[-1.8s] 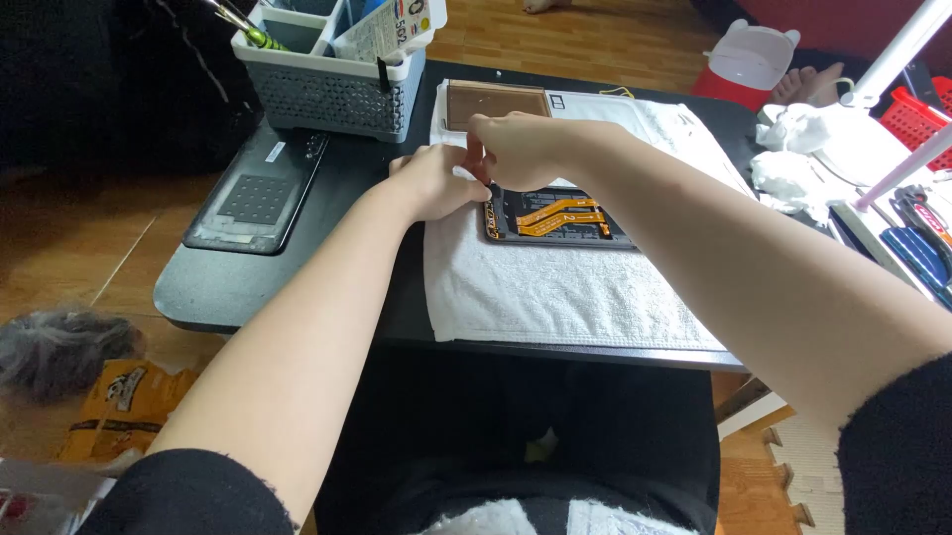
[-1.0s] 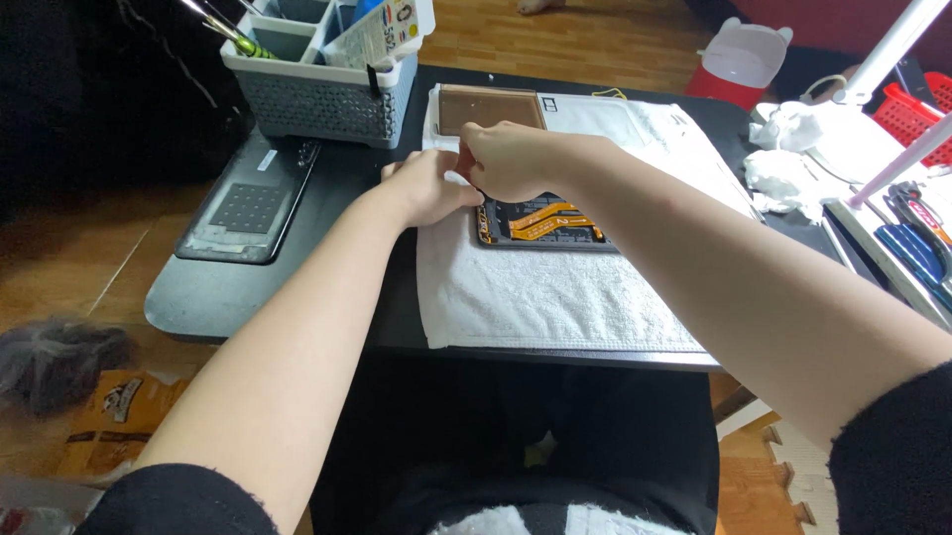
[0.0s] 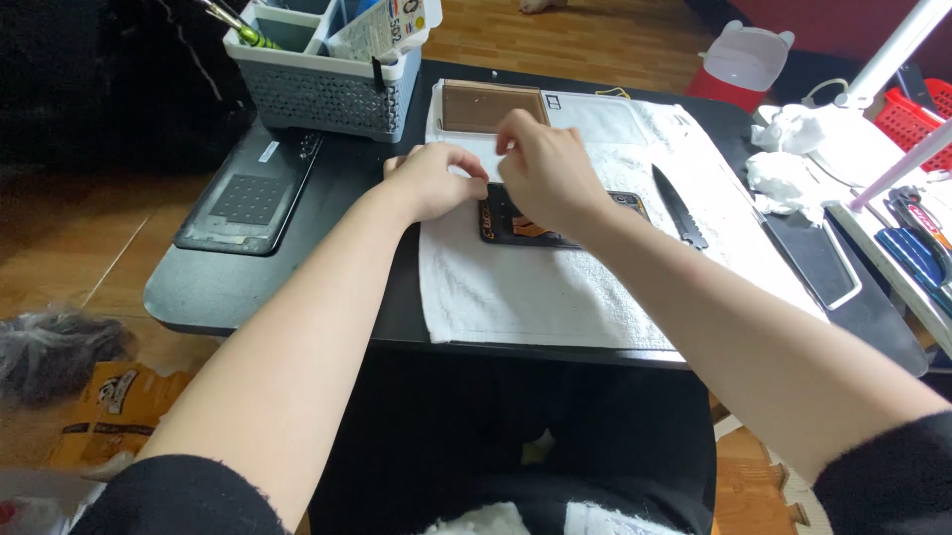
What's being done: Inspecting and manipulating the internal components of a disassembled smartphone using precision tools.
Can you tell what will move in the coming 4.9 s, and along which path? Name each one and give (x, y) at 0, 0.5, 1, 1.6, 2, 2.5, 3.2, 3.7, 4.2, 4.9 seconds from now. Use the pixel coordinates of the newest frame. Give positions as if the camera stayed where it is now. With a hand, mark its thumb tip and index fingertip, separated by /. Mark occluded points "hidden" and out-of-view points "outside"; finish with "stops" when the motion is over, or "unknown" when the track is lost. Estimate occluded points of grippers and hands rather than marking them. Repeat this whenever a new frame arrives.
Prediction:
small precision screwdriver: (503, 160) (563, 166) (565, 165) (565, 163) hidden hidden hidden hidden hidden hidden
left hand: (500, 186)/(487, 176) (490, 183)/(492, 185) (490, 178)/(480, 187) (483, 159)/(484, 154) (470, 165)/(474, 149) (461, 156)/(469, 141) (454, 150)/(463, 138) (461, 150)/(460, 140) (468, 158)/(465, 141) (477, 166)/(466, 154)
right hand: (516, 156)/(500, 153) (572, 165)/(560, 144) (572, 161)/(563, 144) (574, 160)/(562, 151) (579, 158)/(554, 161) (581, 160)/(551, 159) (568, 178)/(550, 157) (564, 177)/(549, 162) (580, 161)/(556, 152) (569, 171)/(554, 153)

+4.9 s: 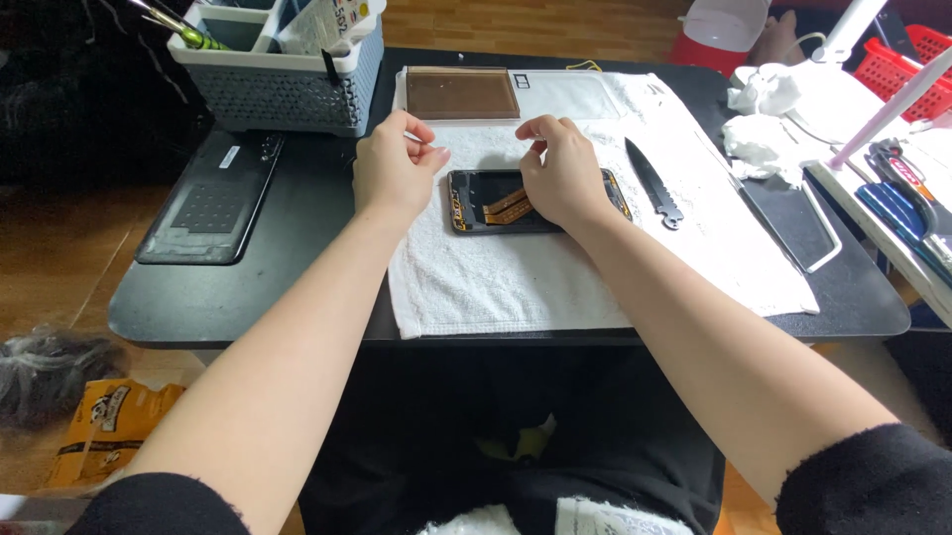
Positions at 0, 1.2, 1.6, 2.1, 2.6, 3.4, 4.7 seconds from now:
left hand: (443, 156)/(431, 144) (520, 96)/(522, 93) (520, 90)/(520, 85) (526, 110)/(520, 105) stops

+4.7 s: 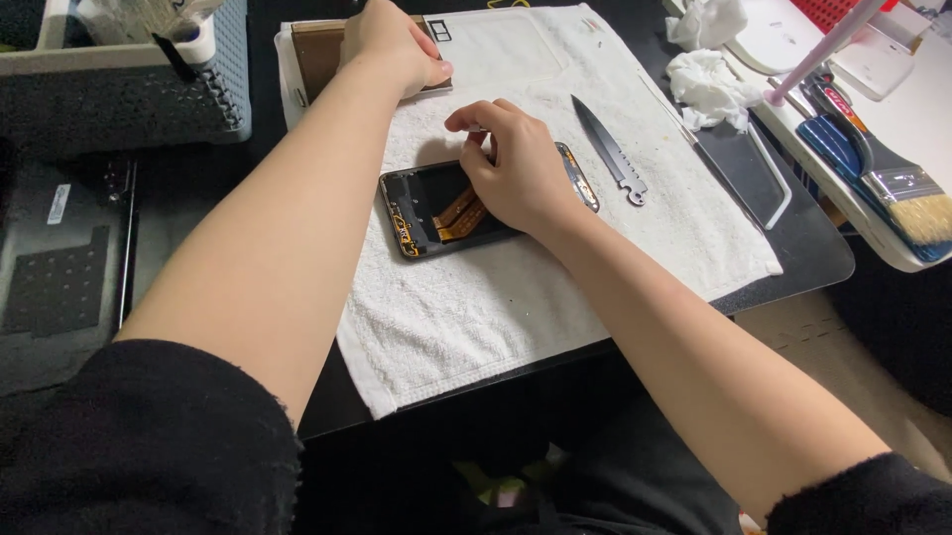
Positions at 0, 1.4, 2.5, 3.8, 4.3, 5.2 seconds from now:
small precision screwdriver: hidden hidden (478, 121) (441, 144) (426, 150) (384, 168)
left hand: (453, 68)/(437, 66) (436, 60)/(426, 47) (390, 148)/(414, 139) (375, 161)/(408, 154) (330, 155)/(361, 131) (364, 177)/(383, 165)
right hand: (474, 141)/(449, 130) (473, 140)/(446, 135) (472, 129)/(466, 117) (427, 151)/(422, 149) (405, 145)/(425, 163) (368, 156)/(394, 180)

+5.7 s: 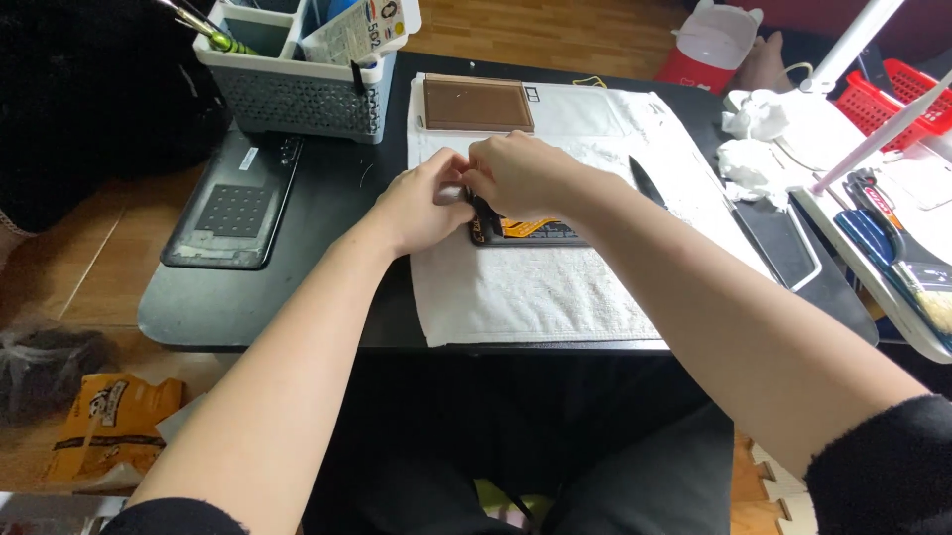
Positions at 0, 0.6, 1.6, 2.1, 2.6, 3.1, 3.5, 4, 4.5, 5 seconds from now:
small precision screwdriver: (470, 190) (468, 185) hidden hidden hidden hidden (465, 171) hidden hidden hidden
left hand: (467, 216)/(475, 178) (485, 219)/(472, 197) (487, 219)/(475, 199) (490, 219)/(475, 196) (492, 219)/(478, 192) stops
right hand: (471, 172)/(470, 180) (470, 168)/(484, 186) (470, 179)/(490, 183) (477, 184)/(481, 180) (484, 183)/(475, 180) (469, 175)/(469, 181) (477, 183)/(466, 170) (478, 182)/(472, 169) (467, 187)/(464, 172) (472, 190)/(467, 176)

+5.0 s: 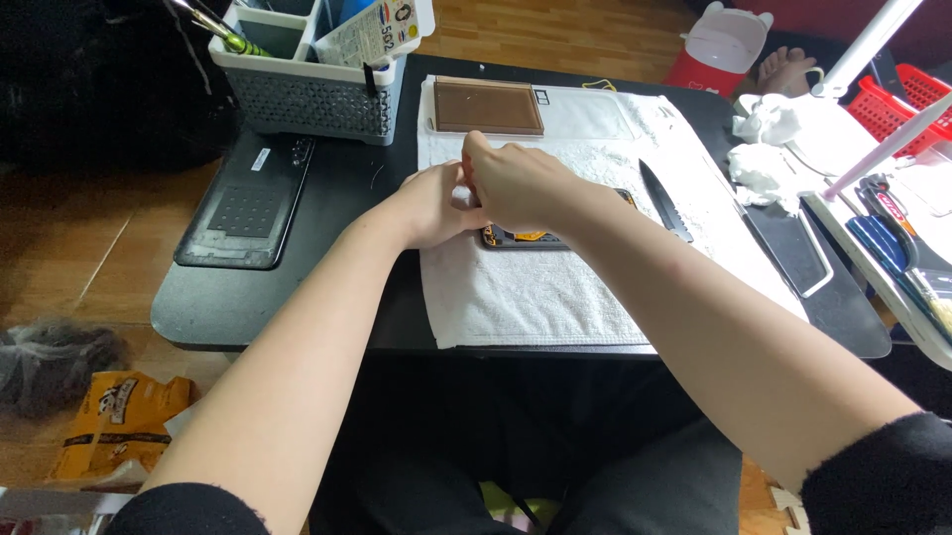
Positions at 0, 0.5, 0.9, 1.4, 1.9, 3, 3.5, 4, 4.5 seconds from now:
small precision screwdriver: hidden hidden (480, 180) (528, 161) hidden (591, 173) (583, 171) (509, 179) (496, 184)
left hand: (502, 218)/(485, 191) (507, 220)/(483, 190) (509, 218)/(484, 194) (494, 205)/(488, 197) (490, 192)/(487, 199) (530, 118)/(538, 117) (492, 123)/(511, 125) (471, 186)/(477, 174) (472, 186)/(480, 186)
right hand: (483, 192)/(478, 178) (487, 181)/(480, 174) (487, 181)/(479, 173) (531, 166)/(513, 155) (580, 171)/(574, 152) (592, 165)/(570, 165) (564, 163)/(573, 160) (495, 175)/(490, 197) (486, 185)/(483, 198)

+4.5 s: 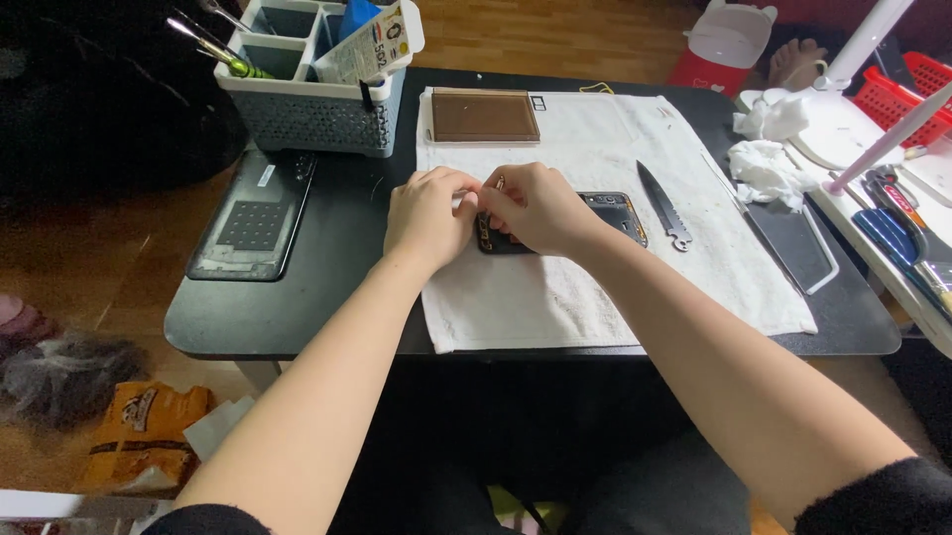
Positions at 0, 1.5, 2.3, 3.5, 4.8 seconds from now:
left hand: (473, 196)/(481, 195) (479, 208)/(488, 193) (489, 240)/(484, 219) (500, 239)/(493, 206) (492, 243)/(481, 216)
right hand: (486, 195)/(484, 207) (482, 205)/(485, 213) (475, 192)/(506, 208) (478, 225)/(496, 221) (480, 215)/(494, 208)

